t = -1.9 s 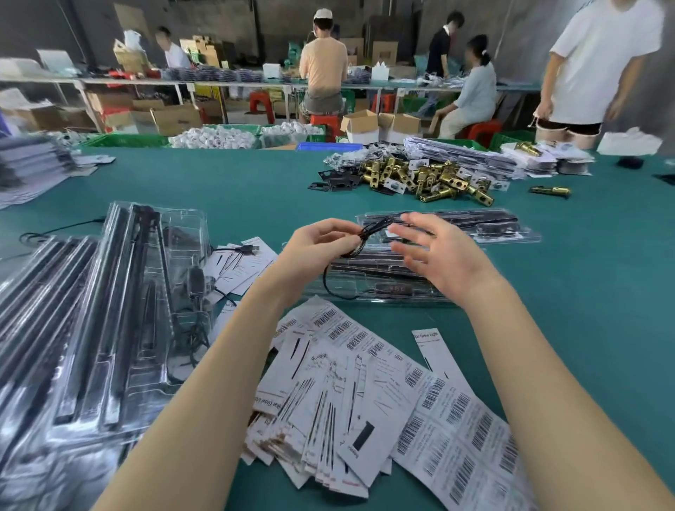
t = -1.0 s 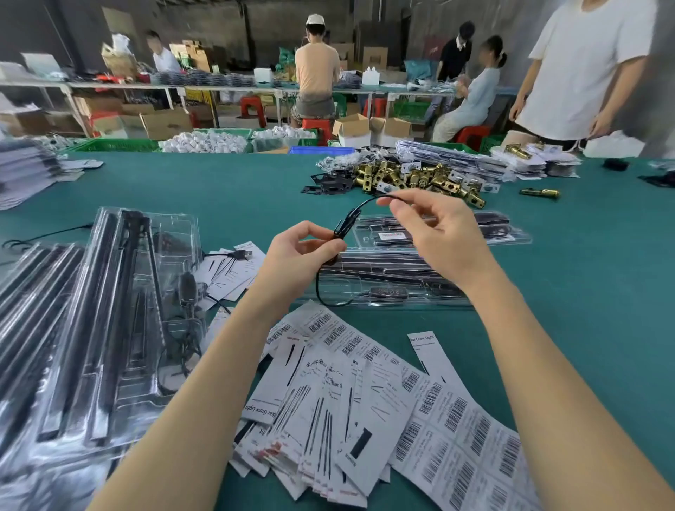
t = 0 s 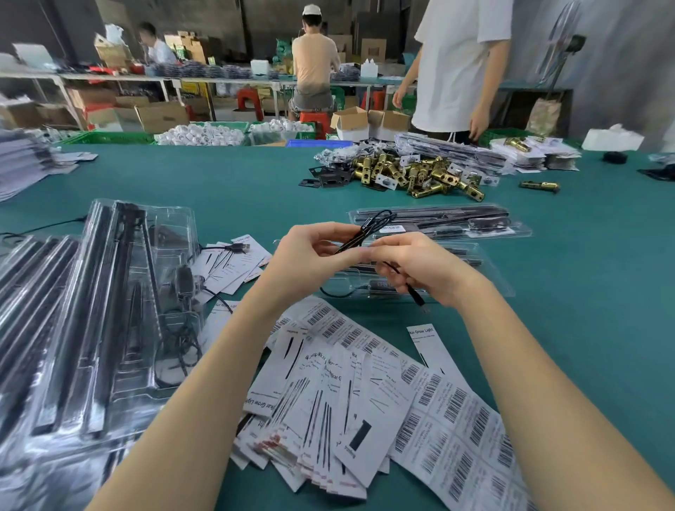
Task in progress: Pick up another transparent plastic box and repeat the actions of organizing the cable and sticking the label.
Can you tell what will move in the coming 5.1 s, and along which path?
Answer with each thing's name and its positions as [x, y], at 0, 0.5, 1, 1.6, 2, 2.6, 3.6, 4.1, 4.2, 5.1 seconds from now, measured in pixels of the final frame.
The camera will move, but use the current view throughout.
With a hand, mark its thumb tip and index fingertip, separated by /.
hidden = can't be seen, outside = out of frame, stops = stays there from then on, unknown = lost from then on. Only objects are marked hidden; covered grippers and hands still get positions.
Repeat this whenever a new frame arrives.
black USB cable: [361, 235] [363, 235] [360, 236] [361, 227] [364, 235] [372, 237] [378, 219] [375, 219] [373, 223] [365, 223]
left hand: [369, 245]/[366, 228] [354, 234]/[364, 226] [352, 238]/[358, 233] [344, 230]/[352, 214] [349, 240]/[365, 222] [370, 235]/[381, 233] [347, 226]/[352, 225] [377, 248]/[383, 235] [377, 240]/[382, 240] [357, 232]/[364, 220]
right hand: [363, 251]/[357, 259] [362, 265]/[367, 269] [396, 236]/[394, 233] [383, 228]/[379, 220] [385, 226]/[374, 214] [375, 229]/[374, 222] [390, 215]/[382, 220] [380, 219]/[379, 213] [380, 230]/[378, 221] [368, 235]/[367, 208]

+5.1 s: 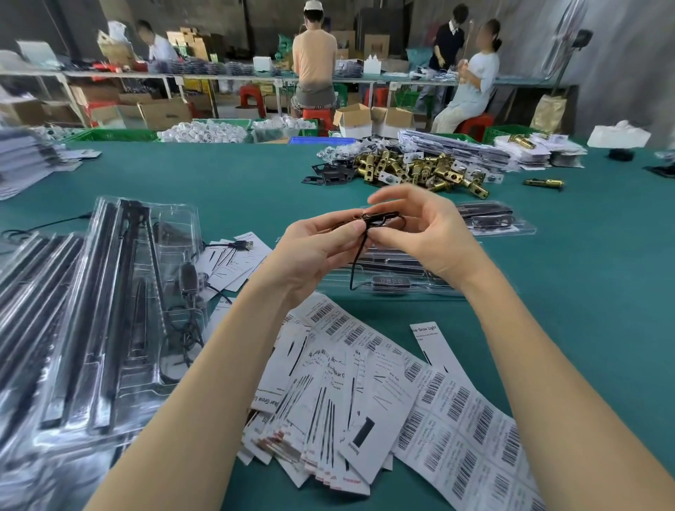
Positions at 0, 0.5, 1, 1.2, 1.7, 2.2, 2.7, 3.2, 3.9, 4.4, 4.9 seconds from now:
black USB cable: [369, 220] [366, 225] [361, 218] [362, 219] [367, 229] [352, 235] [350, 248] [348, 256] [342, 264] [336, 273] [334, 283]
left hand: [361, 229]/[368, 217] [362, 230]/[374, 210] [354, 220]/[357, 207] [357, 228]/[361, 212] [363, 237]/[364, 227] [347, 246]/[349, 226] [349, 251]/[351, 238] [352, 264]/[356, 249] [339, 275]/[348, 260] [333, 279]/[340, 267] [323, 285]/[327, 279]
right hand: [372, 233]/[371, 206] [379, 217]/[373, 216] [368, 221]/[373, 199] [368, 224]/[367, 213] [380, 223]/[371, 225] [362, 243]/[355, 229] [363, 260]/[352, 240] [368, 245]/[353, 245] [358, 272]/[348, 255] [356, 280]/[348, 273] [358, 283]/[355, 279]

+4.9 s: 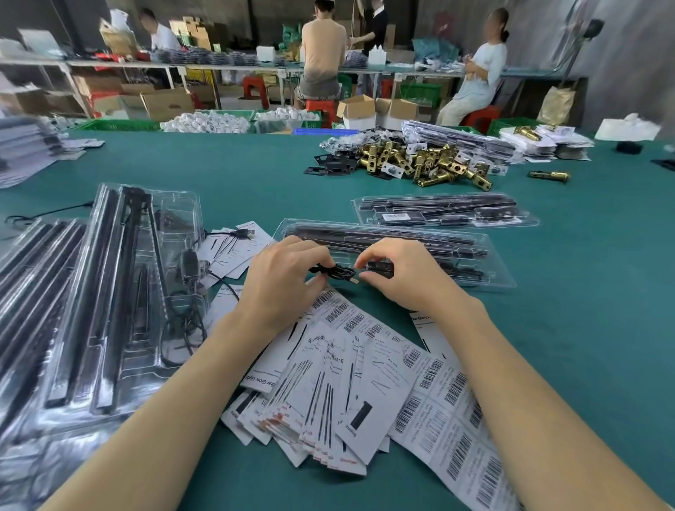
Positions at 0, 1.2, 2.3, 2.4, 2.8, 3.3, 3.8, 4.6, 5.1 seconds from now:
left hand: [323, 274]/[327, 267] [319, 268]/[324, 260] [317, 272]/[346, 251] [319, 267]/[348, 254] [337, 262]/[347, 259] [346, 276]/[348, 252] [333, 281]/[334, 267] [341, 295]/[346, 257] [351, 297]/[343, 256]
right hand: [359, 272]/[355, 268] [367, 252]/[364, 259] [365, 257]/[362, 263] stops

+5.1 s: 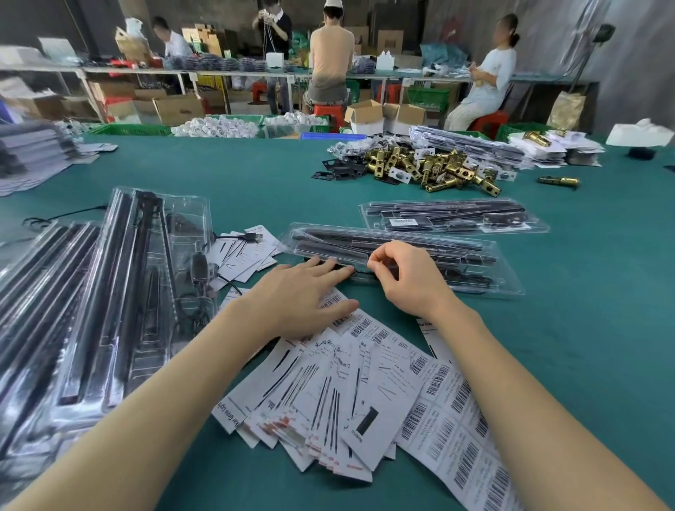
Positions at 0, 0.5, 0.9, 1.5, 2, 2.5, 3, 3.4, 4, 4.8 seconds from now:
black USB cable: [353, 274] [353, 273] [355, 268] [352, 268] [350, 269] [350, 269] [332, 264] [331, 260] [329, 264] [338, 266]
white printed label card: [433, 339] [433, 339] [445, 350] [373, 273] [361, 254] [367, 258] [373, 252] [374, 249] [353, 248] [343, 257]
left hand: [358, 301]/[351, 260] [352, 285]/[348, 258] [350, 278]/[350, 255] [356, 281]/[348, 253] [360, 284]/[349, 257] [367, 289]/[351, 261] [376, 300]/[352, 263] [370, 298]/[352, 259] [371, 298]/[352, 262] [363, 299]/[340, 259]
right hand: [371, 263]/[370, 266] [396, 270]/[408, 276] [428, 337]/[429, 321] [397, 283]/[388, 264] [380, 278]/[374, 259] [386, 266]/[382, 262] [393, 257]/[389, 256] [393, 256]/[390, 255] [377, 261]/[372, 252] [371, 266]/[368, 260]

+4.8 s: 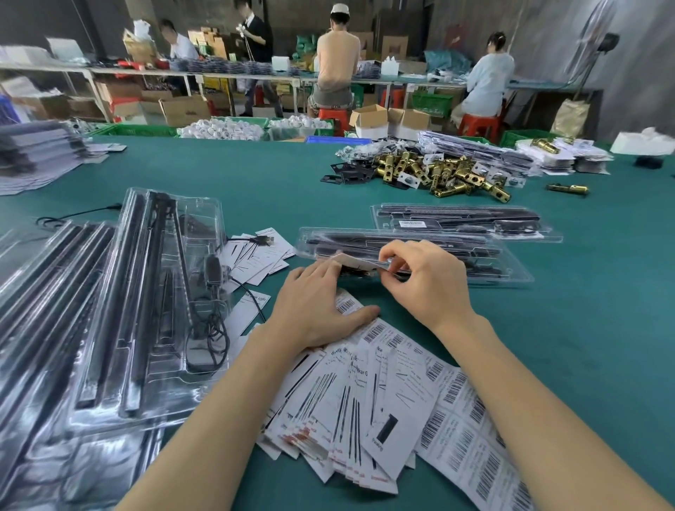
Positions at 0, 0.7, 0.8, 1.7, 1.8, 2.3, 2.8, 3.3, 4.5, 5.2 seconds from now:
white printed label card: [361, 262] [356, 275] [354, 267] [347, 254] [346, 258] [350, 260] [358, 262] [362, 265] [380, 270] [355, 258]
left hand: [378, 305]/[353, 263] [375, 304]/[353, 279] [375, 304]/[347, 277] [376, 300]/[343, 271] [374, 299]/[342, 275] [378, 301]/[344, 279] [380, 302]/[349, 258] [381, 308]/[353, 273] [375, 311]/[356, 248] [371, 305]/[352, 247]
right hand: [385, 272]/[382, 266] [363, 280]/[368, 277] [364, 273]/[365, 272] [358, 255]/[360, 257] [354, 260]/[357, 256] [366, 271]/[370, 262] [374, 271]/[376, 265] [377, 279]/[377, 274] [401, 279]/[393, 274] [365, 258]/[363, 261]

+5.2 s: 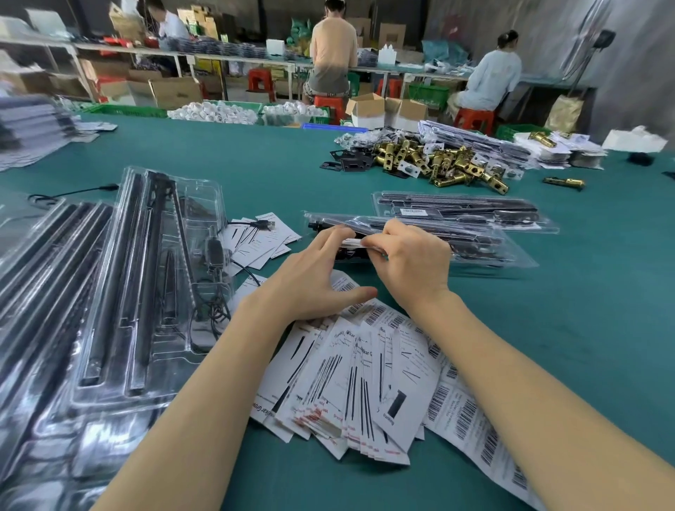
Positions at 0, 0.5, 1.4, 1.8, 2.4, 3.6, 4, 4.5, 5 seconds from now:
white printed label card: [359, 243] [360, 245] [367, 247] [368, 248] [371, 248] [361, 247] [358, 250] [346, 253] [350, 250]
left hand: [376, 290]/[356, 233] [379, 295]/[357, 235] [378, 300]/[361, 247] [377, 300]/[362, 248] [373, 301]/[360, 244] [383, 294]/[348, 238] [340, 258]/[337, 252] [313, 255]/[312, 255] [329, 272]/[330, 250]
right hand: [368, 243]/[366, 246] [379, 259]/[371, 255] [387, 285]/[375, 248] [386, 289]/[366, 240] [378, 292]/[366, 246] [376, 257]/[377, 246] stops

